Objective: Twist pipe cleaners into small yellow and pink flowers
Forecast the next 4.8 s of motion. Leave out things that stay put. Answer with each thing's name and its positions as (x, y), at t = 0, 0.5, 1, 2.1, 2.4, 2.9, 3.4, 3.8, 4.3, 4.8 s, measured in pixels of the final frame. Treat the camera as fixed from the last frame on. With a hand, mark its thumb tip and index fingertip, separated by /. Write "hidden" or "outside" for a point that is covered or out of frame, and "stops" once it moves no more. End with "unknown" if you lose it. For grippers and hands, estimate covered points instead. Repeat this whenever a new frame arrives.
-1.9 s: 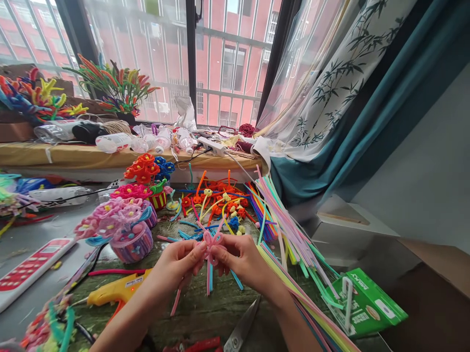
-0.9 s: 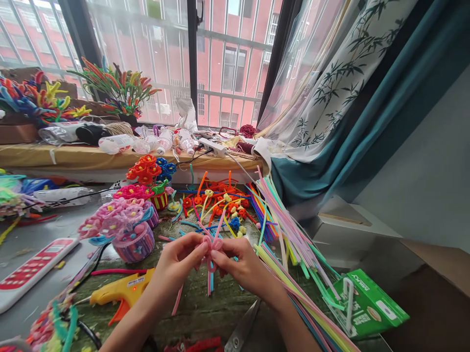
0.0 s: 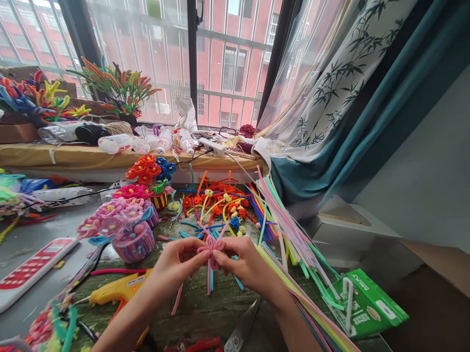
pink pipe cleaner flower: (211, 249) (211, 255) (211, 239) (211, 252) (210, 238) (208, 247) (211, 258) (209, 254) (211, 241) (210, 242)
left hand: (218, 252)/(215, 261) (198, 269)/(212, 266) (210, 245)/(209, 251) (206, 255)/(210, 263) (206, 242)/(204, 250) (211, 252)/(207, 256) (208, 260)/(206, 266) (211, 248)/(203, 262) (197, 240)/(200, 234) (214, 255)/(201, 265)
right hand: (213, 253)/(215, 271) (211, 253)/(214, 274) (215, 248)/(208, 253) (211, 255)/(214, 272) (213, 246)/(209, 258) (207, 254)/(208, 269) (213, 261)/(213, 279) (210, 255)/(211, 262) (216, 240)/(215, 244) (211, 249)/(213, 247)

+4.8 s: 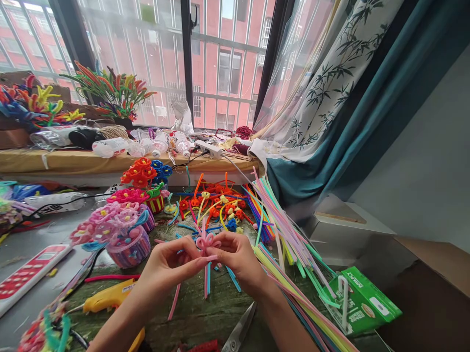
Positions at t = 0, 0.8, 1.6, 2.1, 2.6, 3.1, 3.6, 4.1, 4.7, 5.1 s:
pink pipe cleaner flower: (205, 244) (206, 248) (207, 251) (204, 251) (203, 256) (205, 250) (208, 255) (205, 245) (205, 246) (210, 257)
left hand: (209, 258)/(196, 269) (205, 254)/(192, 267) (212, 251)/(202, 259) (208, 250)/(207, 256) (210, 258)/(206, 267) (211, 257)/(207, 261) (195, 273)/(213, 263) (206, 246)/(205, 249) (208, 253)/(204, 259) (191, 268)/(212, 262)
right hand: (206, 252)/(209, 249) (206, 252)/(213, 252) (205, 263)/(216, 257) (204, 258)/(211, 257) (202, 260)/(207, 261) (205, 257)/(214, 255) (209, 257)/(218, 254) (209, 253)/(202, 257) (203, 259)/(209, 259) (210, 260)/(218, 258)

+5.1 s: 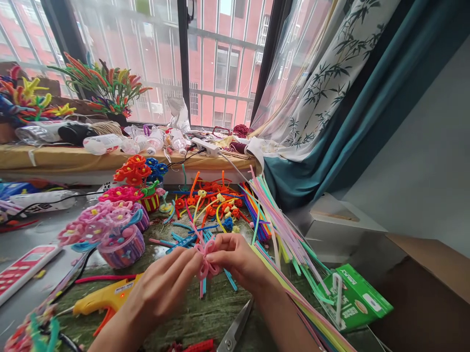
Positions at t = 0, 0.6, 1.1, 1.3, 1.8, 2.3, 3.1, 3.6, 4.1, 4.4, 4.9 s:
pink pipe cleaner flower: (205, 257) (198, 250) (202, 257) (203, 251) (202, 252) (202, 248) (206, 238) (205, 244) (204, 251) (201, 253) (201, 246)
left hand: (186, 269)/(207, 263) (201, 247)/(199, 257) (195, 262)/(198, 269) (195, 253)/(193, 266) (203, 251)/(204, 253) (200, 246)/(201, 251) (192, 256)/(204, 252) (198, 260)/(205, 268) (202, 259)/(201, 279) (203, 256)/(196, 278) (200, 252)/(194, 269)
right hand: (205, 260)/(213, 258) (202, 257)/(194, 263) (203, 261)/(210, 257) (206, 256)/(212, 250) (204, 247)/(207, 253) (201, 249)/(199, 243) (205, 245)/(202, 254) (213, 250)/(208, 264) (214, 257)/(207, 272) (209, 256)/(205, 273) (205, 251)/(201, 264)

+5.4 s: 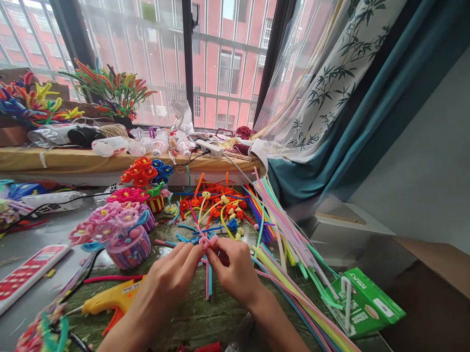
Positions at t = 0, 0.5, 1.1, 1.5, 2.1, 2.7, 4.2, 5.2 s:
pink pipe cleaner flower: (206, 243) (206, 253) (206, 255) (204, 252) (206, 243) (206, 246) (206, 243) (205, 248)
left hand: (200, 259)/(206, 256) (203, 260)/(206, 272) (212, 259)/(206, 278) (201, 250)/(197, 271) (199, 253)/(203, 253) (205, 257)/(206, 264) (205, 259)/(207, 253) (202, 256)/(205, 266)
right hand: (207, 251)/(206, 261) (210, 263)/(212, 274) (208, 260)/(209, 271) (204, 256)/(205, 267) (204, 249)/(204, 263) (207, 249)/(209, 265) (208, 244)/(207, 263) (206, 258)/(210, 269)

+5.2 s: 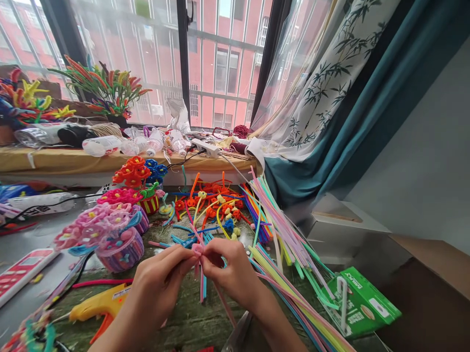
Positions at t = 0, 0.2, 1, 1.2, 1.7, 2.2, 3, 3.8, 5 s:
pink pipe cleaner flower: (198, 250) (197, 252) (194, 258) (194, 254) (195, 256) (201, 245) (200, 256) (202, 254) (203, 259)
left hand: (194, 259)/(198, 269) (196, 261)/(196, 272) (200, 258)/(188, 283) (196, 254)/(188, 278) (198, 256)/(188, 280) (194, 262)/(200, 258) (199, 263)/(195, 280) (197, 265)/(198, 277) (198, 269)/(199, 263)
right hand: (199, 260)/(203, 272) (199, 262)/(200, 274) (194, 266)/(195, 278) (197, 262)/(195, 273) (197, 265)/(196, 276) (201, 250)/(204, 263) (199, 266)/(208, 275) (200, 262)/(213, 271) (204, 260)/(215, 276)

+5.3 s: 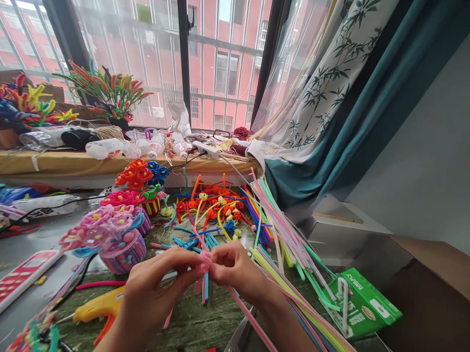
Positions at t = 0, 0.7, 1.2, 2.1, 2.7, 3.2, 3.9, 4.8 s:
pink pipe cleaner flower: (205, 261) (205, 261) (205, 251) (202, 249) (203, 255) (204, 264) (202, 272) (202, 253)
left hand: (201, 270)/(202, 269) (202, 272)/(203, 270) (202, 268)/(199, 254) (192, 270)/(201, 257) (189, 272)/(207, 269) (197, 266)/(199, 286) (208, 275)/(196, 299) (200, 261)/(199, 261)
right hand: (202, 267)/(217, 279) (199, 279)/(218, 280) (208, 251)/(211, 267) (198, 255)/(204, 272) (202, 265)/(216, 276) (198, 275)/(214, 283) (199, 288)/(218, 293) (206, 260)/(202, 279)

